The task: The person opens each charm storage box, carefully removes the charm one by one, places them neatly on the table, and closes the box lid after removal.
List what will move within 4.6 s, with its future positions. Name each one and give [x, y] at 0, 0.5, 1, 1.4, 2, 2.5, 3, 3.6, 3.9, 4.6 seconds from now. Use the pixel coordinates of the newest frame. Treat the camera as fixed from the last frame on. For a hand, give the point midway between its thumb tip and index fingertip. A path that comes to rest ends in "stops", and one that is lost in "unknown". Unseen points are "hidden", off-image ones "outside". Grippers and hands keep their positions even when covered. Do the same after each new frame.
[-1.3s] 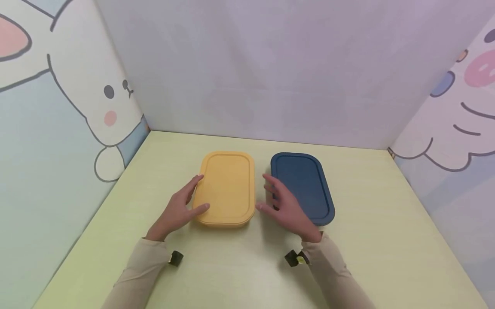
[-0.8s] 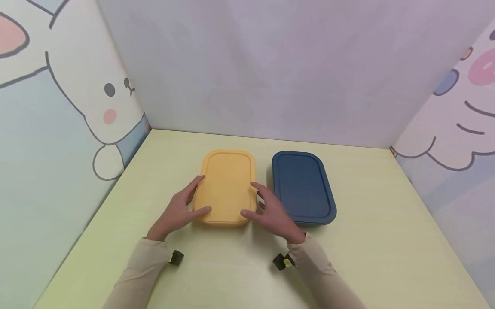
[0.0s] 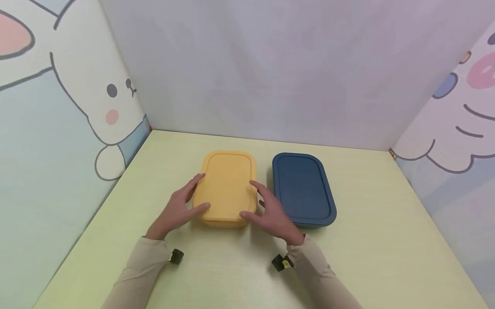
yellow box lid: [227, 185] [227, 183] [227, 181] [225, 179] [231, 175] [237, 170] [231, 187] [203, 185] [175, 184] [162, 190]
left hand: [206, 190] [201, 185] [196, 181] [185, 175] [186, 179] [188, 187] [192, 188] [166, 185] [137, 187] [126, 190]
right hand: [244, 198] [249, 193] [253, 196] [257, 186] [264, 182] [269, 181] [264, 181] [260, 188] [270, 195] [286, 200]

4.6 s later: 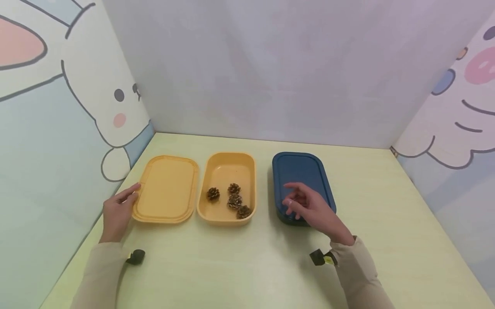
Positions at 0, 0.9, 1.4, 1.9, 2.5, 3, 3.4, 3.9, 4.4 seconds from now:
left hand: [133, 189] [136, 196] [143, 186] [203, 178] [273, 194] [284, 201] [287, 205] [288, 204] [289, 195]
right hand: [286, 196] [287, 197] [291, 195] [304, 191] [317, 196] [319, 199] [320, 200] [322, 198] [331, 187]

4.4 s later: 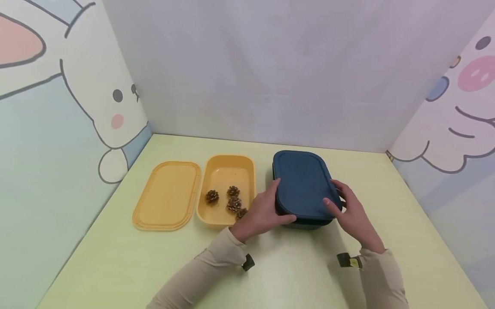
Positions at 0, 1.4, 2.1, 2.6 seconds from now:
dark blue box lid: [306, 185] [320, 162] [316, 178] [318, 189]
left hand: [289, 198] [290, 177] [286, 179] [285, 183]
right hand: [330, 190] [355, 180] [343, 187] [345, 192]

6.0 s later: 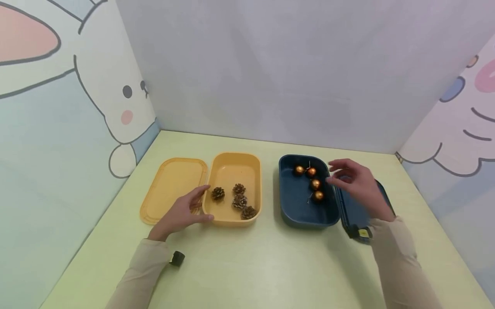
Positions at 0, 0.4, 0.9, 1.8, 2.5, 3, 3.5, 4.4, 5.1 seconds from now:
pine cone charm: [218, 194] [218, 194] [218, 194] [217, 193] [219, 189] [224, 193] [227, 204] [220, 236] [216, 240]
right hand: [329, 174] [253, 182] [220, 188] [215, 195] [215, 192] [221, 195] [225, 208] [218, 241] [215, 247]

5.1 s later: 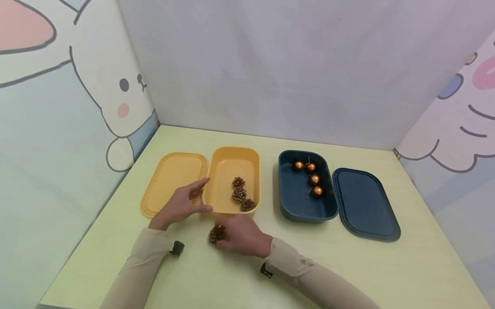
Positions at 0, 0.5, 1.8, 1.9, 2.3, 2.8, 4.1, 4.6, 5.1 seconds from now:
right hand: [215, 241] [214, 240] [228, 201] [232, 197] [245, 206] [248, 209] [242, 202] [242, 198] [239, 200]

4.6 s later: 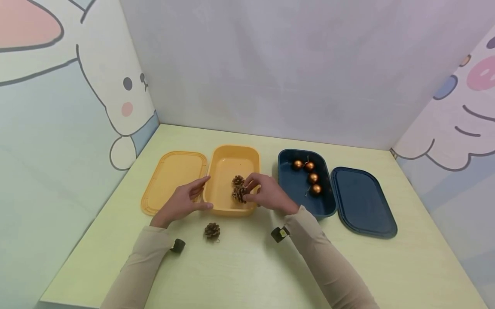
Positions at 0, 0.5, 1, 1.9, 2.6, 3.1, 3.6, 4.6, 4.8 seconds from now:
pine cone charm: [242, 195] [241, 197] [240, 197] [239, 211] [233, 228] [231, 231] stops
right hand: [243, 195] [239, 197] [239, 197] [238, 210] [232, 230] [229, 235] [226, 237] [226, 226] [226, 216]

